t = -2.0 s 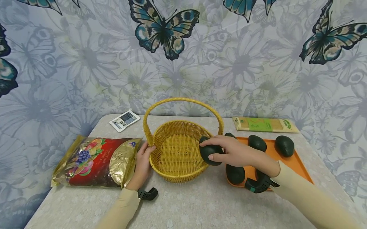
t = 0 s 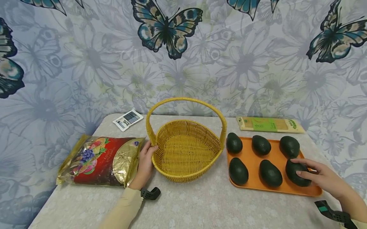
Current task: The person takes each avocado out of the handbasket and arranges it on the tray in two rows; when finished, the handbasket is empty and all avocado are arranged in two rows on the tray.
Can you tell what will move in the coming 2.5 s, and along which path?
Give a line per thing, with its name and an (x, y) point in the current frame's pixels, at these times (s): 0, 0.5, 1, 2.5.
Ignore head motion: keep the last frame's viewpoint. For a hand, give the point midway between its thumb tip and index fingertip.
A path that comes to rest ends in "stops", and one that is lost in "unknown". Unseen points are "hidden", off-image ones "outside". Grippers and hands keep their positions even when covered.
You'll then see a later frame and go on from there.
dark green avocado: (298, 172) (303, 176) (304, 177) (309, 179)
right hand: (286, 165) (290, 169) (292, 169) (298, 169)

